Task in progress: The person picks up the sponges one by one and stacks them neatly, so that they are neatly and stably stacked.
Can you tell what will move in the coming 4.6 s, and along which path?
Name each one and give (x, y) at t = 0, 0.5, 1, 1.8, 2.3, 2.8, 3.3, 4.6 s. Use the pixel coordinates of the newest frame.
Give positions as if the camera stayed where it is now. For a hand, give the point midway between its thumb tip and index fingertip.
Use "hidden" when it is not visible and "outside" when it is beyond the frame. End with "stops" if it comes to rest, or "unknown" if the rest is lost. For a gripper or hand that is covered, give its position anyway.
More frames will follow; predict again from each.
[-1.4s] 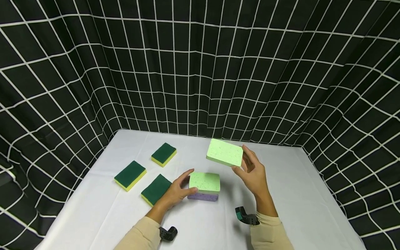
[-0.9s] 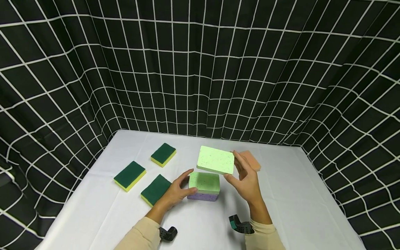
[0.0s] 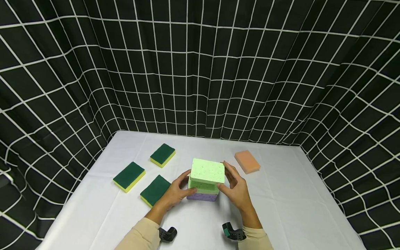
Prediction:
left hand: (198, 180) (198, 180) (197, 180) (198, 180) (198, 181) (196, 178) (196, 172) (198, 175)
right hand: (225, 173) (222, 176) (221, 178) (220, 179) (220, 179) (220, 180) (221, 179) (236, 172)

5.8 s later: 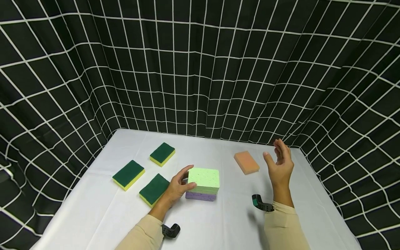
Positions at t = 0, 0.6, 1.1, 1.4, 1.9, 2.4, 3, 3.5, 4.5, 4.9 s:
orange sponge: (247, 162) (247, 162) (247, 162) (247, 162) (247, 162) (247, 162) (253, 161) (255, 162) (259, 159) (257, 158)
right hand: (276, 146) (272, 152) (267, 159) (263, 163) (259, 166) (257, 168) (265, 167) (267, 167) (273, 164) (272, 163)

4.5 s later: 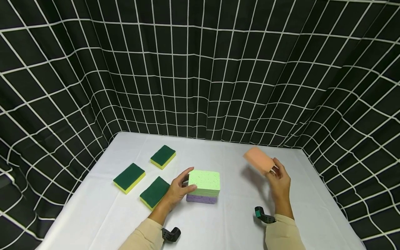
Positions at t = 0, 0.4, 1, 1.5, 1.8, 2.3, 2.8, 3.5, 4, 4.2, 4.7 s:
orange sponge: (259, 160) (256, 159) (249, 160) (241, 161) (234, 163) (224, 166) (210, 171) (204, 177) stops
right hand: (274, 165) (272, 164) (266, 164) (259, 164) (252, 165) (241, 166) (227, 170) (221, 175) stops

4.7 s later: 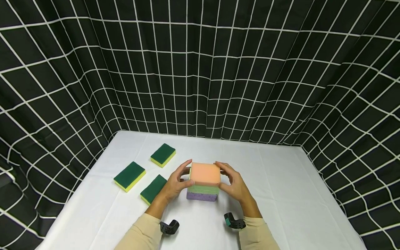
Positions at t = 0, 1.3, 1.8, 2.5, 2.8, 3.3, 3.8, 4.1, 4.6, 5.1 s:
left hand: (197, 170) (186, 165) (167, 159) (141, 171) (145, 180) (147, 188) (152, 192) (154, 196) (152, 196) (147, 190)

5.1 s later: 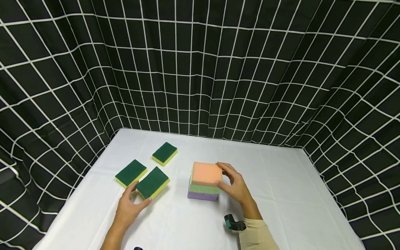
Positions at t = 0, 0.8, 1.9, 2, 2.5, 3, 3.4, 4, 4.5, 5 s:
green and yellow scouring sponge: (152, 184) (156, 166) (184, 153) (187, 154) (199, 158) (205, 164) (208, 167) stops
left hand: (148, 189) (151, 171) (178, 155) (180, 156) (192, 158) (198, 162) (202, 163) stops

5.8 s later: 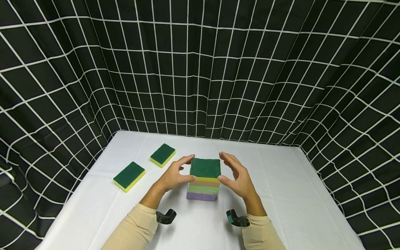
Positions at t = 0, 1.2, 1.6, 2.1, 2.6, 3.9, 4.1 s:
left hand: (198, 166) (196, 165) (185, 159) (158, 153) (135, 150) (122, 170) (122, 174)

